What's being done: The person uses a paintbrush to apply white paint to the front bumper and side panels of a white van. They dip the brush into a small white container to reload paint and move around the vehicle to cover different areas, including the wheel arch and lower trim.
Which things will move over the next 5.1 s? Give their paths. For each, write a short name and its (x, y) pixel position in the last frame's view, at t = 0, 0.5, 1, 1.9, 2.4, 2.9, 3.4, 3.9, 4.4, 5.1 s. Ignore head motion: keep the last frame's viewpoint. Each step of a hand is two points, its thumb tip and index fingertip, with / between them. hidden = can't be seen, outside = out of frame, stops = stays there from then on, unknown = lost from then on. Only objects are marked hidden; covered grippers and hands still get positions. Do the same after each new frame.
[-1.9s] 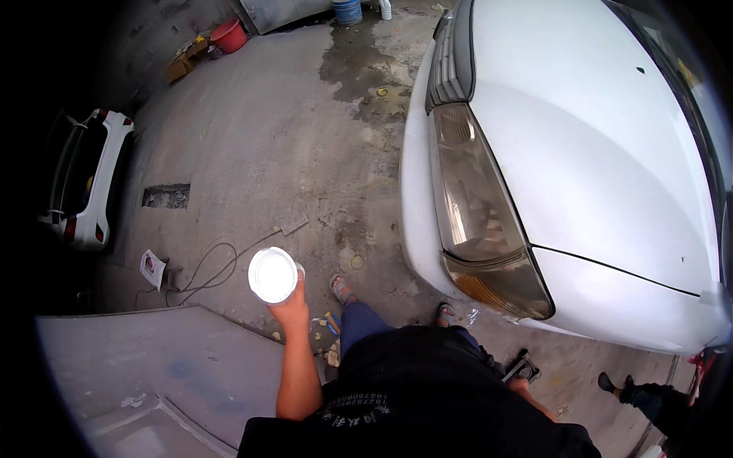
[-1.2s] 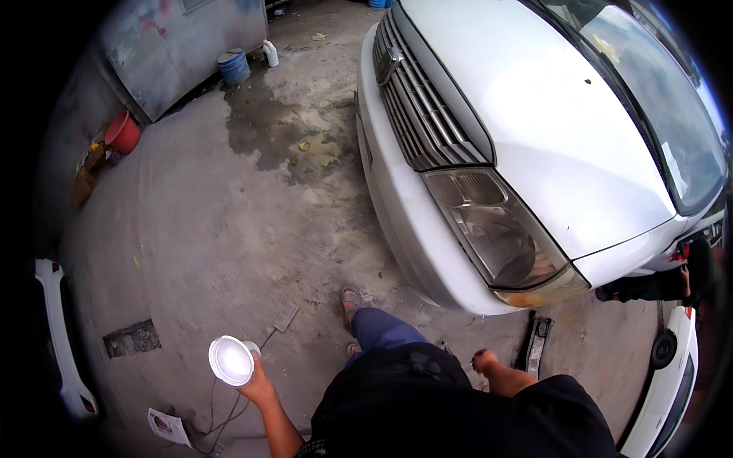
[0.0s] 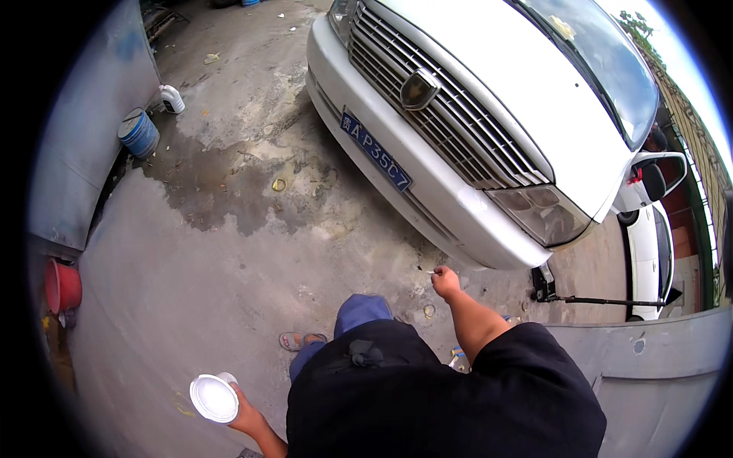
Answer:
white plastic paint cup: (215, 397) (126, 357) (83, 307) (53, 251) (47, 260) (55, 318) hidden hidden (68, 147) (142, 57)
small wooden-handled paintbrush: (432, 271) (353, 253) (257, 197) (200, 180) (131, 186) (90, 193) (83, 192) (123, 176) (166, 166) (204, 126)
left hand: (229, 385)/(211, 385) (136, 347)/(127, 344) (91, 298)/(85, 298) (59, 245)/(55, 245) (50, 253)/(45, 265) (55, 302)/(54, 310) unknown
right hand: (434, 276)/(436, 272) (352, 255)/(356, 254) (254, 201)/(264, 201) (197, 182)/(205, 180) (148, 149)/(152, 150) (88, 192)/(91, 190) (81, 195)/(86, 190) (119, 177)/(127, 177) (163, 167)/(168, 169) (205, 123)/(208, 126)

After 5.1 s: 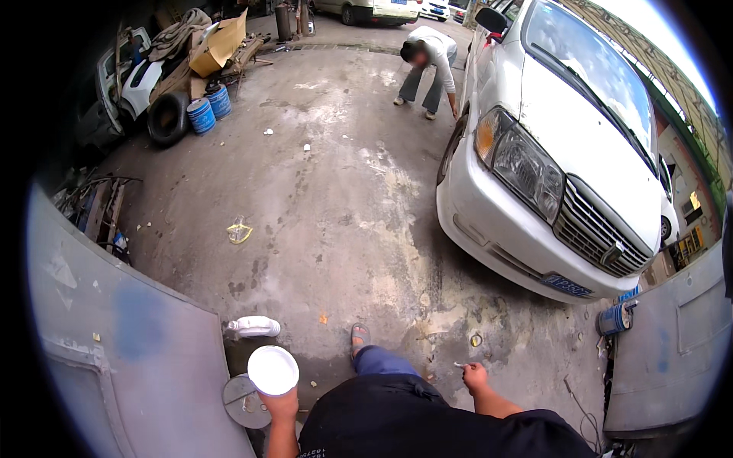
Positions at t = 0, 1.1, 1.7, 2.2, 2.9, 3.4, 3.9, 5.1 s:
white plastic paint cup: (273, 371) (319, 100) (352, 66) (359, 53) (378, 56) (380, 62) (369, 73) (377, 85)
small wooden-handled paintbrush: (463, 365) (346, 69) (360, 45) (371, 42) (399, 51) (401, 58) (439, 90) (451, 113)
left hand: (295, 376)/(270, 362) (322, 105)/(317, 95) (353, 70)/(349, 61) (359, 57)/(358, 49) (379, 58)/(377, 54) (381, 64)/(379, 60) (374, 77)/(369, 74) (381, 88)/(375, 88)
right hand: (466, 363)/(468, 363) (351, 69)/(354, 69) (359, 46)/(360, 44) (376, 39)/(376, 43) (407, 48)/(405, 50) (409, 55)/(407, 57) (441, 88)/(443, 89) (451, 112)/(452, 113)

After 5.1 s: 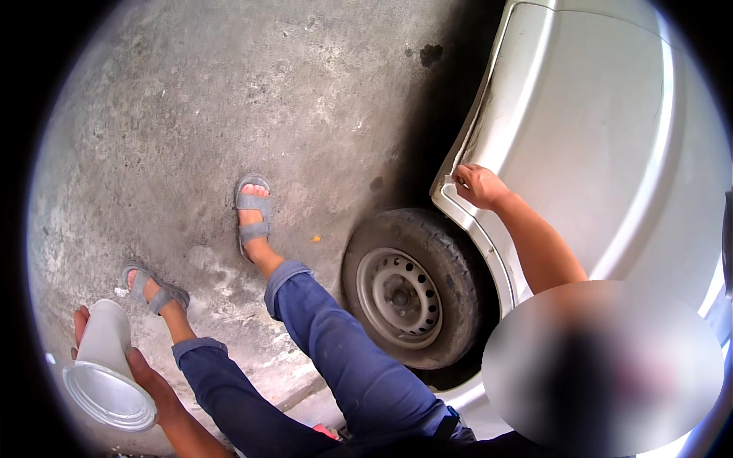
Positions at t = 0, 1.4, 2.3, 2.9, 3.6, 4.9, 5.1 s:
white plastic paint cup: (108, 372) (106, 358) (107, 350) (105, 353) (113, 362) (109, 334) (110, 328)
small wooden-handled paintbrush: (457, 180) (465, 120) (459, 139) (457, 147) (456, 163) (484, 119) (505, 70)
left hand: (122, 340)/(79, 318) (125, 323)/(81, 300) (128, 315)/(81, 292) (125, 324)/(79, 295) (134, 333)/(83, 306) (134, 306)/(82, 283) (138, 296)/(84, 277)
right hand: (463, 181)/(461, 173) (468, 119)/(470, 118) (466, 140)/(468, 135) (460, 143)/(463, 139) (461, 158)/(465, 154) (489, 118)/(489, 114) (505, 75)/(506, 72)

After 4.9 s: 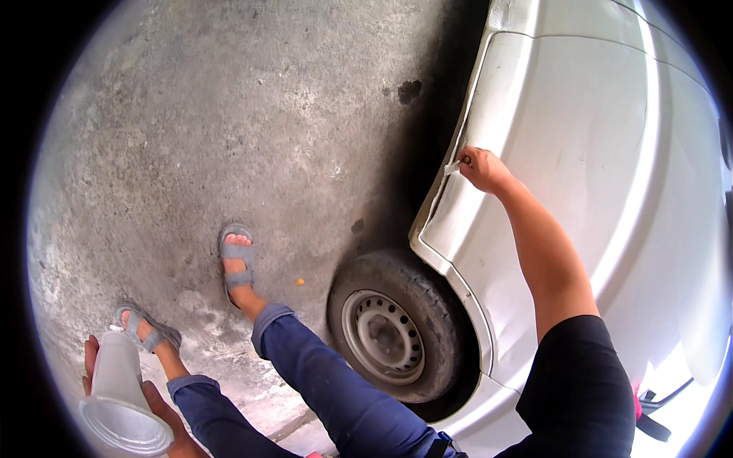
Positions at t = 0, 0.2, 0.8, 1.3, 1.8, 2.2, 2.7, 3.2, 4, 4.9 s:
white plastic paint cup: (121, 396) (122, 392) (122, 390) (122, 407) (131, 408) (131, 412) (132, 413) (137, 420) hidden hidden
small wooden-handled paintbrush: (459, 164) (481, 110) (473, 109) (438, 205) (445, 189) (445, 179) (461, 148) (427, 219) (402, 356) outside
left hand: (140, 377)/(91, 351) (142, 369)/(92, 346) (144, 367)/(92, 342) (142, 380)/(87, 353) (150, 388)/(93, 353) (155, 393)/(92, 360) (153, 392)/(93, 361) (161, 399)/(94, 365) unknown
right hand: (464, 162)/(465, 157) (481, 115)/(482, 111) (475, 117)/(476, 111) (443, 203)/(445, 196) (449, 193)/(453, 188) (445, 186)/(451, 182) (463, 139)/(471, 144) (419, 229)/(426, 228) (401, 361)/(406, 357) outside

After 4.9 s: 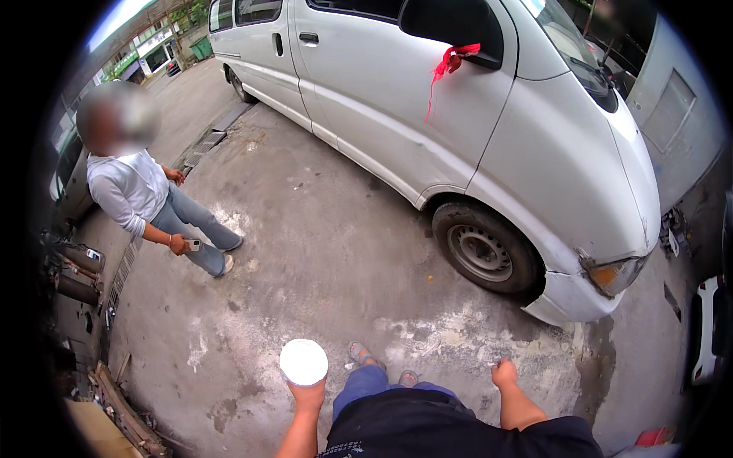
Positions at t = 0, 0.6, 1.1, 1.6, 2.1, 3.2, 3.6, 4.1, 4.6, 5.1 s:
white plastic paint cup: (304, 363) (342, 411) (358, 457) outside outside (368, 457) (315, 393) (279, 317) (263, 253) (232, 224)
small wooden-handled paintbrush: (496, 365) outside outside outside outside (501, 438) (424, 381) (282, 327) (261, 229) (249, 191)
left hand: (325, 368)/(305, 355) (353, 425)/(344, 407) outside/(354, 452) outside outside outside/(368, 452) (326, 406)/(307, 383) (292, 330)/(269, 307) (273, 260)/(247, 240) (240, 229)/(224, 217)
right hand: (496, 367)/(499, 364) outside outside outside outside (508, 440)/(505, 441) (443, 391)/(443, 385) (290, 336)/(286, 324) (259, 231)/(263, 228) (253, 175)/(256, 183)

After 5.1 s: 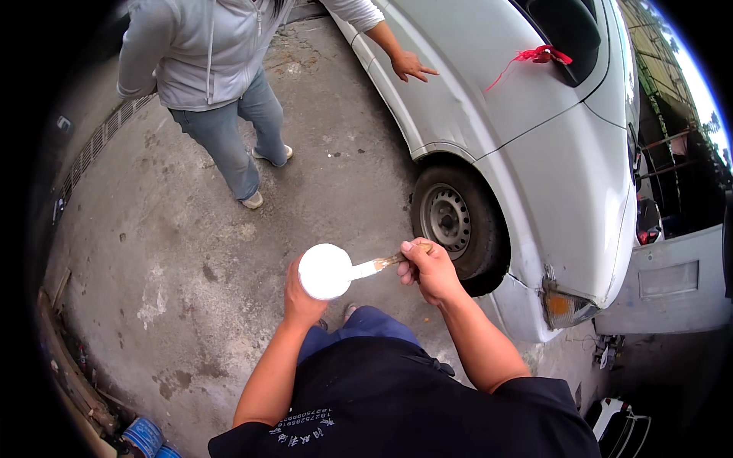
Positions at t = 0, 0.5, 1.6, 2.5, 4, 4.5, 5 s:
white plastic paint cup: (325, 271) (298, 250) (309, 222) (301, 217) (310, 321) (328, 337) (300, 285)
small wooden-handled paintbrush: (389, 260) (424, 161) (425, 139) (441, 196) (436, 371) (430, 376) (436, 346)
left hand: (337, 283)/(314, 256) (311, 255)/(288, 234) (327, 215)/(296, 213) (321, 217)/(293, 196) (324, 336)/(315, 317) (344, 349)/(334, 332) (313, 297)/(304, 278)
right hand: (408, 244)/(405, 255) (428, 165)/(429, 162) (427, 147)/(428, 147) (439, 207)/(442, 205) (428, 376)/(433, 373) (424, 380)/(427, 378) (433, 348)/(436, 346)

